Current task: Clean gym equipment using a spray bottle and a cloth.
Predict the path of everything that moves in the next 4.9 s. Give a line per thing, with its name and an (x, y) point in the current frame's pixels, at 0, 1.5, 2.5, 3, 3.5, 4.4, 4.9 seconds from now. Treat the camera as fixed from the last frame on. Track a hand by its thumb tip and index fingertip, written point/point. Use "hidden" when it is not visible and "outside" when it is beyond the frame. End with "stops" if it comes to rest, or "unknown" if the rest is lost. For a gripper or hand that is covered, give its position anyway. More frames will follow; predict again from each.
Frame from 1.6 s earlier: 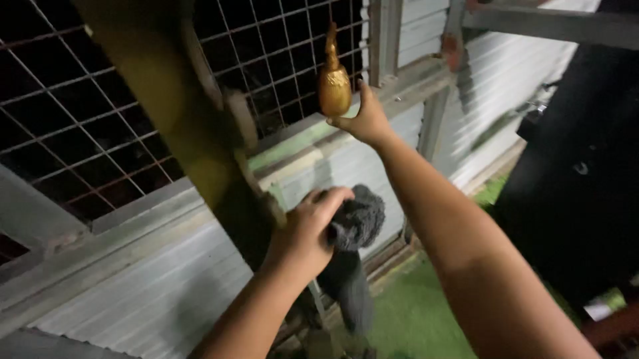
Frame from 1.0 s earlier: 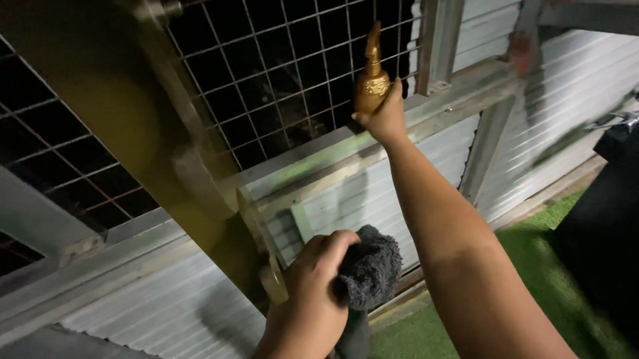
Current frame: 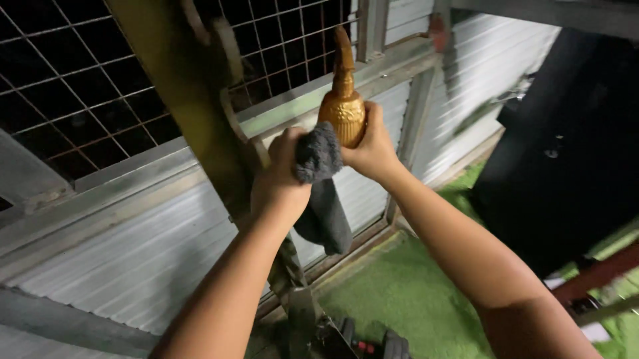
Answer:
orange spray bottle: (343, 105) (408, 317) (372, 353) outside outside (334, 348) outside
dark grey cloth: (321, 179) (365, 311) (342, 349) (356, 293) (322, 292) (266, 279) (301, 290)
olive metal safety bar with slotted ends: (303, 321) (303, 321) (303, 321) outside outside (294, 306) (299, 336)
left hand: (315, 160)/(304, 136) (402, 332)/(396, 281) (359, 349)/(374, 318) (368, 298)/(393, 266) (342, 277)/(362, 257) (276, 270)/(304, 234) (315, 273)/(324, 240)
right hand: (328, 143)/(360, 103) (394, 316)/(413, 265) (355, 349)/(392, 302) outside/(432, 340) (359, 330)/(364, 298) (326, 323)/(332, 306) outside/(355, 355)

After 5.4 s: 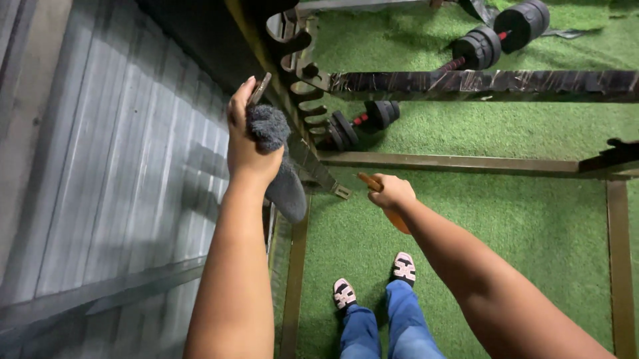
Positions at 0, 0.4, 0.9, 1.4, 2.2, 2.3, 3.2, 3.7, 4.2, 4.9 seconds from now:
orange spray bottle: (389, 205) (404, 189) hidden (424, 277) (445, 220) (443, 227) (362, 275) (342, 240) (409, 203) (393, 149)
dark grey cloth: (276, 155) (308, 169) (332, 201) (333, 178) (315, 180) (305, 178) (249, 199) (228, 217) (251, 197) (302, 180)
olive metal safety bar with slotted ends: (306, 160) (325, 172) (352, 185) (323, 170) (309, 168) (301, 168) (267, 189) (271, 198) (289, 180) (320, 156)
left hand: (277, 126)/(252, 82) (299, 134)/(296, 108) (336, 164)/(339, 145) (363, 166)/(322, 123) (315, 137)/(290, 135) (299, 139)/(272, 128) (207, 166)/(199, 145) (192, 188)/(190, 161) (223, 166)/(217, 143) (279, 141)/(269, 122)
right hand: (369, 195)/(370, 184) (378, 171)/(363, 149) (368, 164)/(340, 119) (353, 161)/(333, 117) (373, 157)/(342, 121) (370, 162)/(340, 136) (353, 183)/(327, 154) (335, 189)/(316, 170) (388, 179)/(371, 163) (383, 138)/(375, 111)

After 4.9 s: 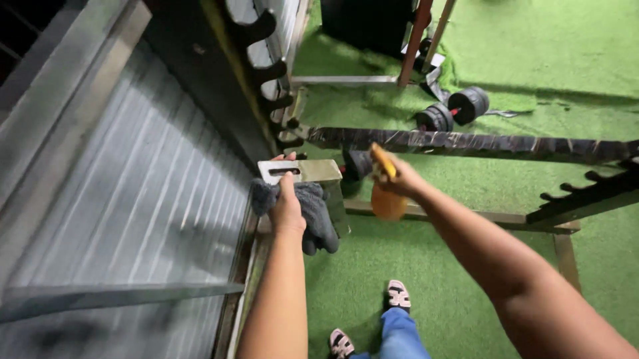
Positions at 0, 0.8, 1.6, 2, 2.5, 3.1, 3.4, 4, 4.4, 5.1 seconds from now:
orange spray bottle: (387, 189) (396, 125) (399, 124) (435, 141) stops
dark grey cloth: (305, 209) (311, 201) (310, 200) (302, 201) (300, 210) (322, 198) (316, 194) (339, 185) (373, 158) (345, 194)
olive metal safety bar with slotted ends: (327, 189) (331, 173) (331, 173) (325, 177) (320, 178) (322, 181) (347, 214) (339, 209) (333, 190) (321, 177)
left hand: (288, 173)/(281, 156) (295, 162)/(290, 147) (298, 163)/(293, 148) (291, 165)/(286, 147) (294, 175)/(282, 154) (309, 182)/(304, 162) (267, 163)/(297, 163) (298, 155)/(303, 150) (273, 150)/(282, 148) (258, 161)/(268, 156)
right hand: (379, 178)/(373, 154) (371, 140)/(373, 123) (380, 158)/(373, 116) (367, 188)/(370, 174) (314, 221)/(314, 201) (342, 196)/(326, 185) (349, 192)/(332, 177) (373, 179)/(359, 168) (386, 141)/(380, 105) (368, 170)/(366, 155)

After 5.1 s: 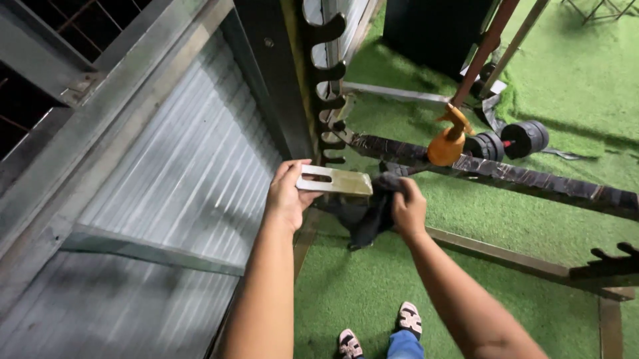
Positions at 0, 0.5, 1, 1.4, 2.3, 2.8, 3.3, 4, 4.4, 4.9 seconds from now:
dark grey cloth: (371, 211) (361, 208) (322, 210) (347, 197) (346, 213) (344, 208) (313, 198) (353, 213) stops
olive metal safety bar with slotted ends: (351, 189) (335, 184) (354, 190) (342, 200) (327, 206) (320, 193) (293, 208) (313, 197) (306, 201) (305, 215)
left hand: (298, 166)/(308, 163) (305, 163)/(305, 158) (296, 167)/(286, 153) (309, 169)/(317, 176) (330, 196)/(332, 192) (287, 188)/(298, 169) (307, 231)/(288, 218) (332, 202)/(300, 196) (322, 209)/(283, 196) (350, 213)/(318, 202)
right hand: (397, 192)/(397, 178) (362, 179)/(363, 168) (305, 173)/(309, 153) (340, 160)/(345, 158) (315, 172)/(318, 170) (353, 187)/(347, 180) (315, 203)/(324, 182) (358, 203)/(357, 192) (337, 237)/(353, 202) (358, 224)/(361, 205)

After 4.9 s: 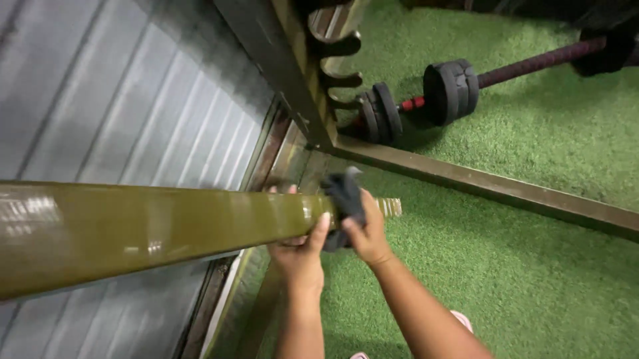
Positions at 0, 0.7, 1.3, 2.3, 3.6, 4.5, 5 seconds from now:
dark grey cloth: (343, 206) (341, 188) (390, 225) (331, 208) (221, 315) (280, 307) (278, 281)
olive metal safety bar with slotted ends: (255, 217) (261, 189) (267, 181) (289, 186) (194, 303) (223, 292) (229, 282)
left hand: (327, 216)/(280, 191) (286, 188)/(251, 185) (292, 181)/(249, 173) (298, 224)/(268, 204) outside/(52, 248) (111, 323)/(86, 234) (144, 254)/(125, 227)
right hand: (344, 222)/(353, 188) (342, 206)/(358, 182) (406, 202)/(404, 202) (292, 246)/(319, 170) (257, 317)/(225, 275) (268, 240)/(248, 228) (275, 312)/(265, 245)

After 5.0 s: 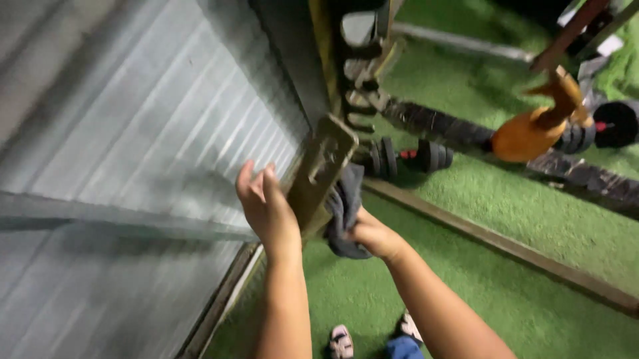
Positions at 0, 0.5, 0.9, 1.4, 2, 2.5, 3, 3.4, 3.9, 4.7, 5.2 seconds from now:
dark grey cloth: (344, 209) (339, 209) (341, 226) (330, 207) (356, 212) (380, 210) (386, 205) (406, 217) (416, 215) (363, 233) (351, 178)
olive metal safety bar with slotted ends: (315, 204) (303, 217) (282, 230) (271, 219) (277, 215) (285, 225) (310, 206) (333, 194) (324, 195) (256, 216) (273, 195)
left hand: (269, 175)/(249, 163) (294, 255)/(299, 242) (307, 259)/(311, 256) (309, 221)/(295, 210) (349, 241)/(339, 224) (329, 229)/(321, 237) (343, 205)/(309, 187) (351, 200)/(311, 175) (335, 195)/(313, 181) (305, 236)/(316, 220) (317, 228)/(316, 225)
right hand: (346, 226)/(331, 188) (327, 239)/(322, 184) (338, 226)/(333, 214) (315, 251)/(320, 204) (351, 235)/(344, 196) (375, 206)/(375, 199) (394, 215)/(394, 209) (427, 217)/(429, 213) (406, 233)/(406, 221) (333, 251)/(332, 222) (286, 241)/(305, 165)

